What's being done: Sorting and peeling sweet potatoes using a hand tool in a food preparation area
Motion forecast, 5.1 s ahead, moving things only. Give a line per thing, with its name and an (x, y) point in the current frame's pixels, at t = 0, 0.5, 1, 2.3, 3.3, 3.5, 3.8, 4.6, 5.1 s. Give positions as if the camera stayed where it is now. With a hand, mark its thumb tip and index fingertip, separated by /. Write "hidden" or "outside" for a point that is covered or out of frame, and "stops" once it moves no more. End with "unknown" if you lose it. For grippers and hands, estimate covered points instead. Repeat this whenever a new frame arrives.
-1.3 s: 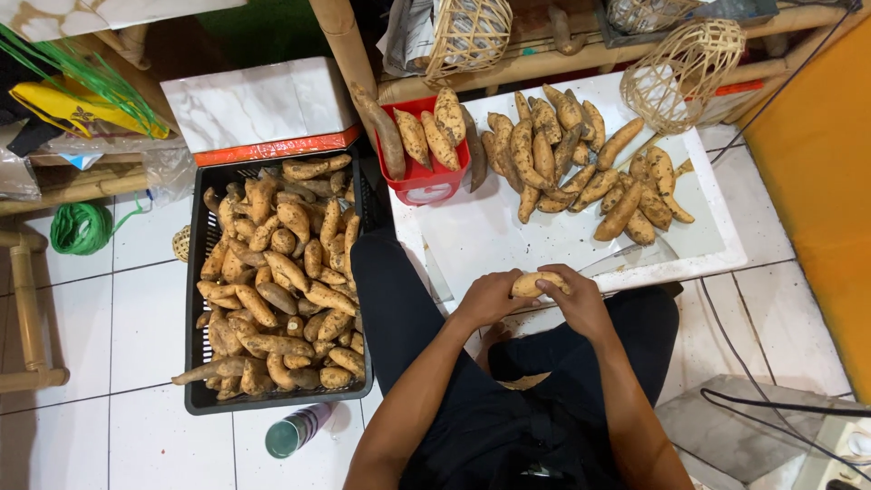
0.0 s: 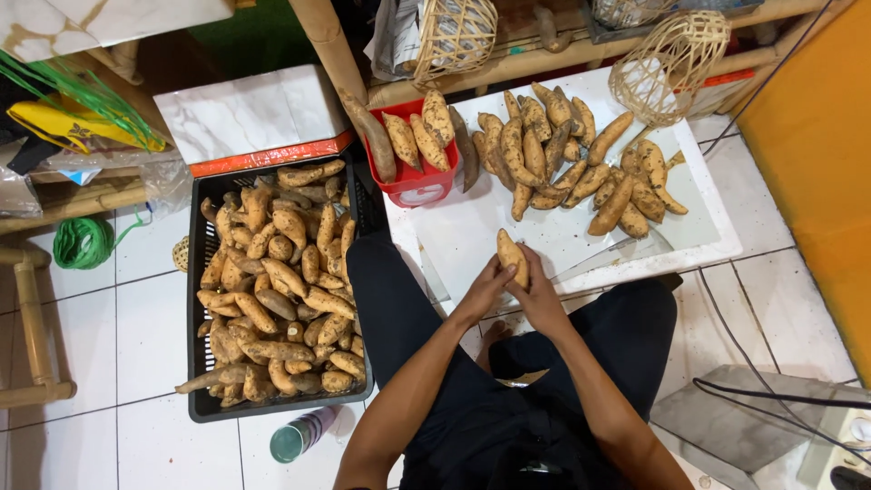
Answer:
pale tapered sweet potato: (513, 259) (499, 251) (490, 264) (493, 256) (487, 220) (487, 221) (496, 217) (485, 227) (483, 227)
left hand: (520, 259)/(510, 246) (500, 250)/(490, 236) (472, 246)/(502, 246) (488, 239)/(505, 247) (466, 221)/(490, 244) (458, 213)/(483, 235) (495, 231)/(510, 252) (492, 245)/(502, 250) (489, 243)/(501, 240)
right hand: (506, 278)/(518, 240) (514, 248)/(519, 242) (491, 229)/(485, 244) (488, 233)/(483, 234) (468, 223)/(486, 191) (477, 216)/(484, 208) (508, 181)/(477, 206) (473, 204)/(469, 221) (478, 196)/(465, 217)

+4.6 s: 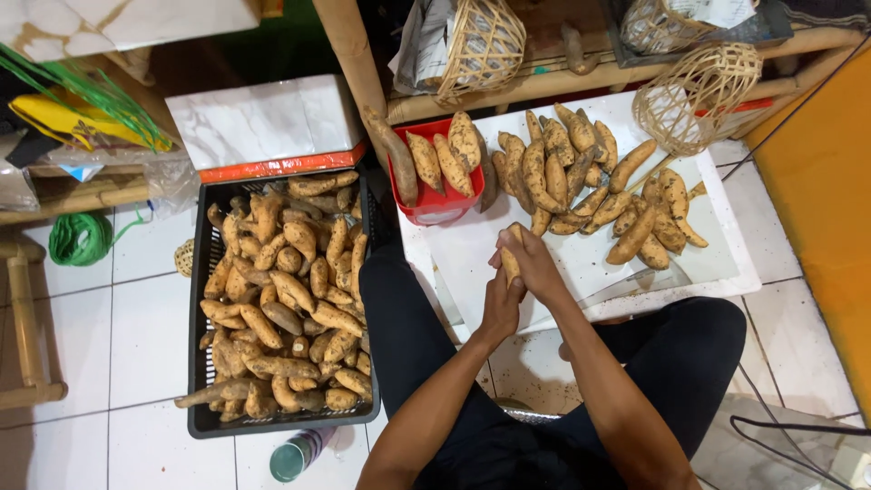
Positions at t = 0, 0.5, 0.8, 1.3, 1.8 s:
left hand: (516, 275)/(524, 278) (514, 273)/(524, 268) (512, 274)/(517, 265) (491, 256)/(511, 295) (513, 250)/(512, 241)
right hand: (500, 233)/(494, 249) (507, 225)/(490, 245) (492, 240)/(488, 242) (511, 228)/(492, 238) (549, 228)/(526, 234)

